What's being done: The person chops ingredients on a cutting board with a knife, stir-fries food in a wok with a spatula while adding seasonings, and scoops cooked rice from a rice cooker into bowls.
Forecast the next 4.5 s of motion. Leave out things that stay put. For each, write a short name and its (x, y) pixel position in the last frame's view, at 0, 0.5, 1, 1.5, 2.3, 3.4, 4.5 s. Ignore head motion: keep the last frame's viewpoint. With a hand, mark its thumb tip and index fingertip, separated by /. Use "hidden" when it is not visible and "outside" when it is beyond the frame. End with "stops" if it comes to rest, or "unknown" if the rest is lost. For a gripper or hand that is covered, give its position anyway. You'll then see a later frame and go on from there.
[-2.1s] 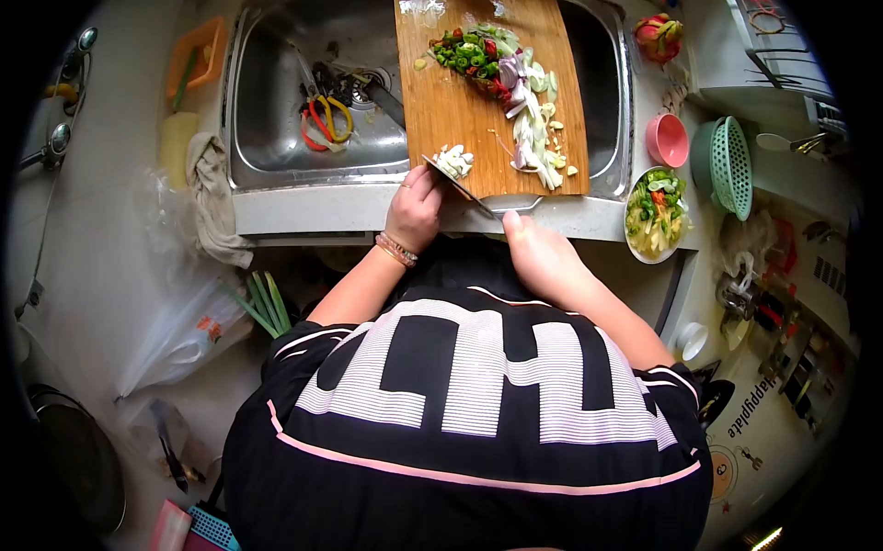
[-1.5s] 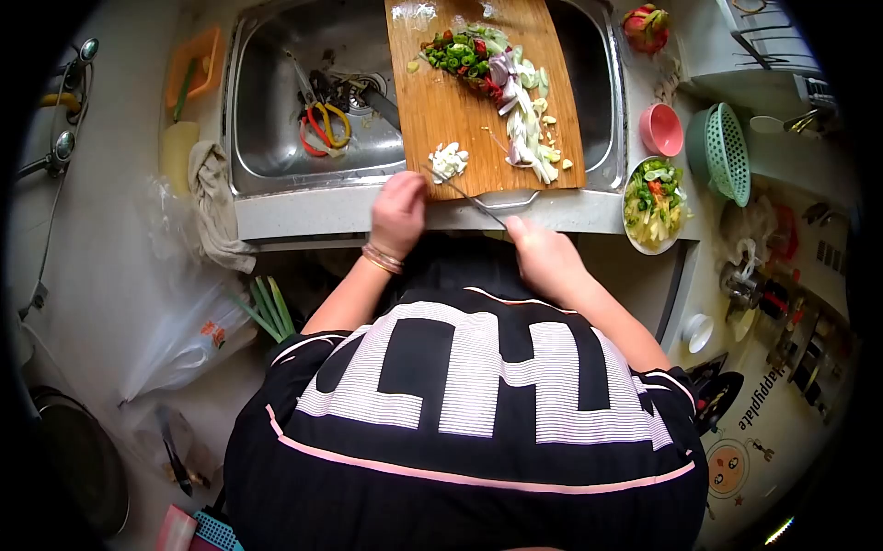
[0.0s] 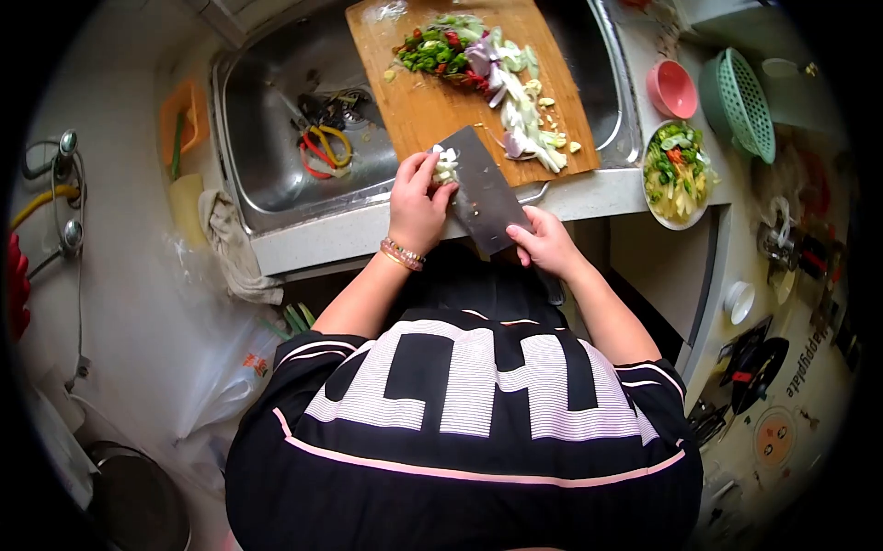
steel cleaver: (486, 196) (656, 239) (738, 359) (736, 357) (757, 360) (440, 126) (443, 131)
pile of chopped garlic: (446, 165) (668, 193) (752, 333) (746, 320) (737, 301) stops
metal spatula: hidden (741, 405) (741, 405) (741, 405) (741, 405) (741, 405) (745, 429)
left hand: (452, 185)/(440, 155) (680, 229)/(704, 204) (754, 346)/(764, 344) (762, 336)/(764, 333) (759, 296)/(768, 284) (265, 169)/(259, 153) (739, 391)/(753, 379)
right hand: (507, 229)/(503, 224) (665, 291)/(663, 285) (729, 379)/(726, 379) (728, 380)/(725, 382) (739, 378)/(739, 376) (496, 220)/(499, 212) (747, 450)/(748, 443)

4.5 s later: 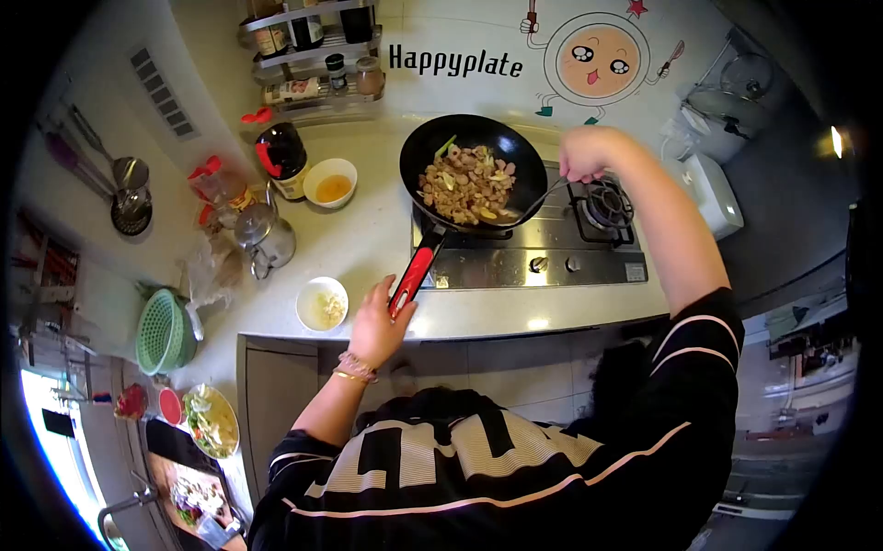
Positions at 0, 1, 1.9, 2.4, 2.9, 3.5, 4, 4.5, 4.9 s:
metal spatula: (535, 205) (529, 205) (505, 164) (505, 198) (447, 194) (481, 215) stops
clear plastic bag of brown spice: (211, 273) (211, 273) (211, 273) (211, 273) (203, 270) (185, 265) (190, 253) (215, 261) (218, 261)
left hand: (411, 307)/(392, 279) (423, 297)/(405, 257) (421, 295)/(405, 258) (313, 285)/(303, 279) (204, 288)/(208, 296) (186, 302)/(188, 307) (178, 279)/(169, 268) (206, 279)/(208, 276) (206, 269)/(203, 259)
right hand: (579, 178)/(570, 177) (569, 172)/(567, 175) (542, 149)/(554, 160) (542, 213)/(536, 203) (425, 234)/(423, 213) (202, 251)/(204, 242) (197, 225)/(189, 209) (204, 244)/(209, 239) (212, 253)/(216, 247)

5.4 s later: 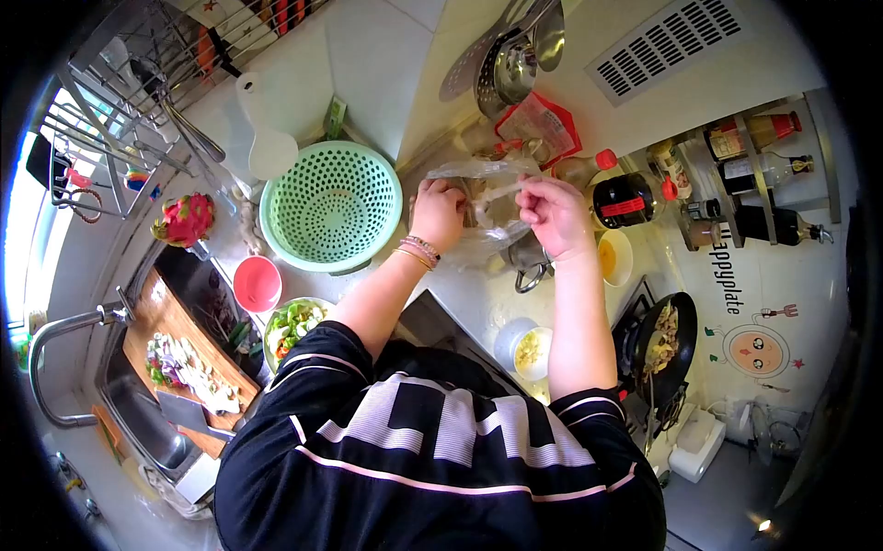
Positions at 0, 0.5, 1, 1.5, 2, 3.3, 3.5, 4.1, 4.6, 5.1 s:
left hand: (462, 204)/(461, 201) (450, 210)/(451, 202) (459, 208)/(452, 195) (482, 183)/(485, 173) (445, 169)/(449, 160) (460, 206)/(457, 188) (470, 210)/(464, 205) (435, 211)/(426, 213) (441, 244)/(443, 248) (445, 249)/(453, 234)
right hand: (534, 180)/(525, 181) (484, 194)/(476, 194) (486, 201)/(481, 193) (488, 204)/(488, 191) (504, 184)/(501, 187) (508, 195)/(511, 186) (513, 200)/(516, 192) (552, 210)/(549, 200) (543, 141)/(541, 143) (555, 154)/(551, 153)

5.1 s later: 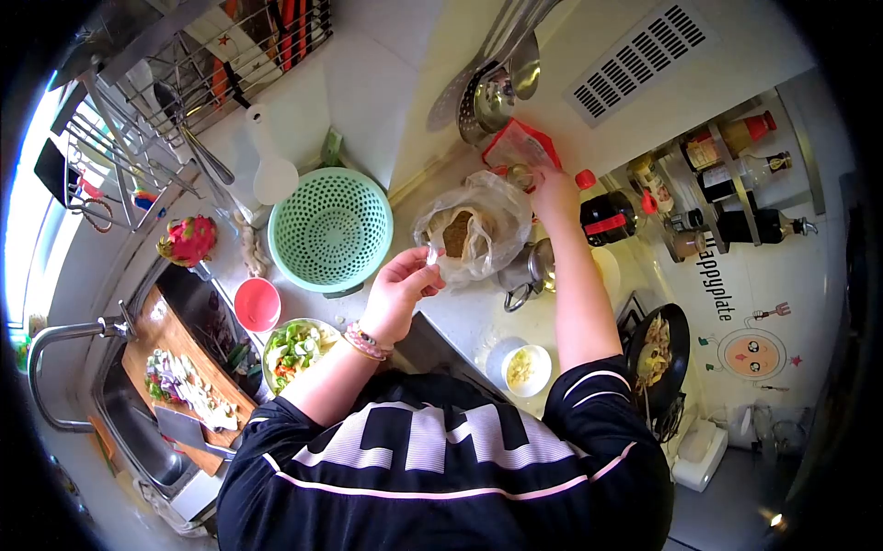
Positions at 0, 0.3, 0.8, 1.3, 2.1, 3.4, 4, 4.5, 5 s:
clear plastic bag of brown spice: (469, 231) (470, 232) (472, 234) (476, 233) (482, 236) (496, 238) (496, 242) (482, 240) (479, 240)
small spoon with pink handle: hidden hidden (480, 244) (468, 249) (486, 253) (683, 394) (691, 355) (481, 242) (462, 251)
left hand: (433, 268)/(441, 255) (434, 266)/(438, 244) (432, 261)/(430, 228) (444, 284)/(443, 253) (437, 256)/(437, 222) (454, 232)/(446, 202) (438, 247)/(425, 215) (437, 281)/(425, 243) (434, 279)/(426, 241)
right hand: (537, 177)/(533, 177) (543, 183)/(539, 177) (501, 266)/(493, 247) (480, 265)/(472, 251) (508, 279)/(503, 268) (681, 412)/(682, 407) (689, 386)/(694, 376) (479, 263)/(478, 248) (483, 270)/(476, 262)

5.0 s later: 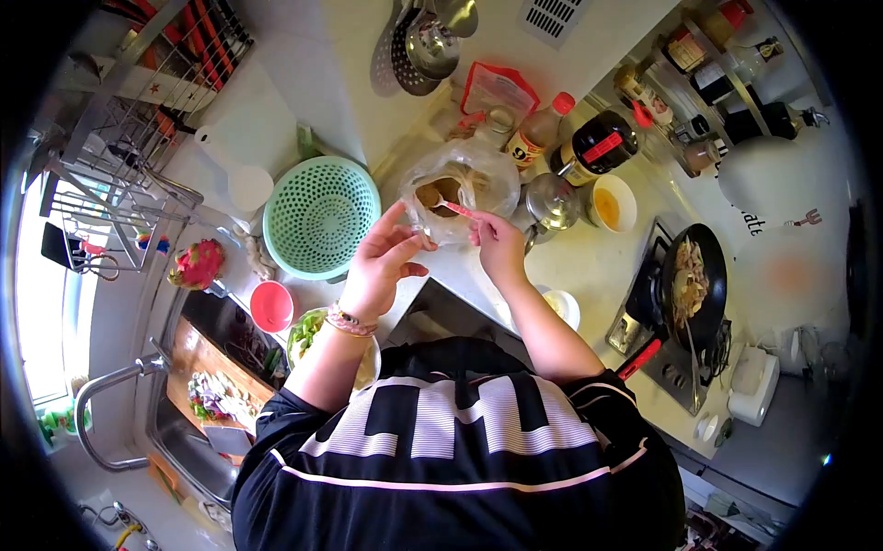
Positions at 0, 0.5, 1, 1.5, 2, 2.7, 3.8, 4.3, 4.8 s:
metal spatula: (688, 333) (688, 333) (688, 333) (688, 333) (688, 333) (688, 333) hidden (707, 324) (725, 332)
clear plastic bag of brown spice: (455, 190) (461, 192) (483, 195) (502, 196) (483, 199) (482, 187) hidden hidden (509, 214)
small spoon with pink handle: (453, 207) (466, 210) (606, 230) (722, 327) (681, 259) (487, 207) hidden hidden hidden
left hand: (414, 240)/(403, 204) (418, 233)/(412, 195) (424, 213)/(417, 180) (431, 187)/(431, 167) (410, 197)/(401, 174) (432, 192)/(432, 169) (637, 372)/(655, 346) (637, 372)/(658, 346) (637, 371)/(653, 340)
right hand: (479, 221)/(471, 215) (502, 231)/(493, 223) (639, 274)/(631, 260) (722, 351)/(723, 342) (701, 292)/(698, 280) (496, 255)/(487, 222) (738, 355)/(735, 347) (728, 335)/(727, 334) (746, 354)/(742, 350)

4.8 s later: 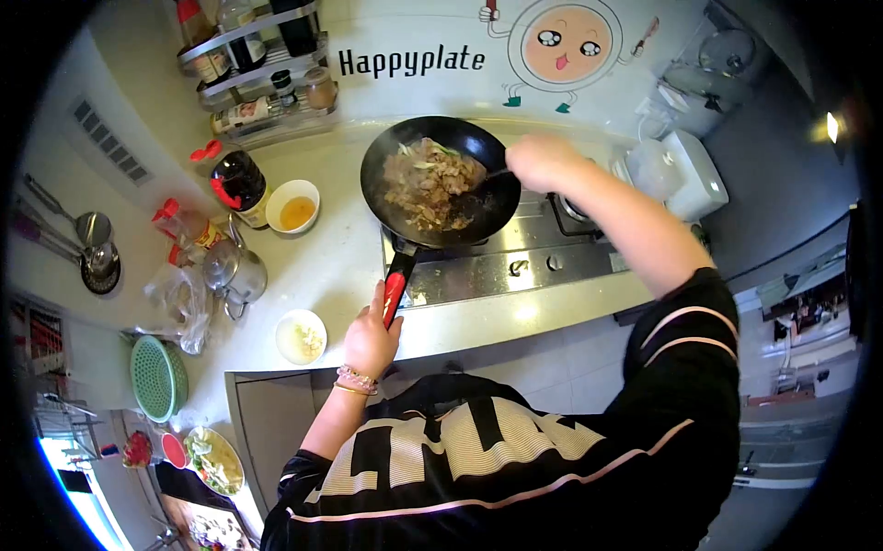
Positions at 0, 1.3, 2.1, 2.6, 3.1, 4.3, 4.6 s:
metal spatula: (490, 180) (483, 172) (477, 195) (483, 174) (462, 200) (500, 175) (464, 182)
right hand: (530, 171)/(526, 172) (529, 167)/(524, 166) (511, 165)/(500, 165) (524, 160)/(514, 160) (497, 200)/(485, 194) (550, 163)/(538, 164) (485, 179)/(478, 176)

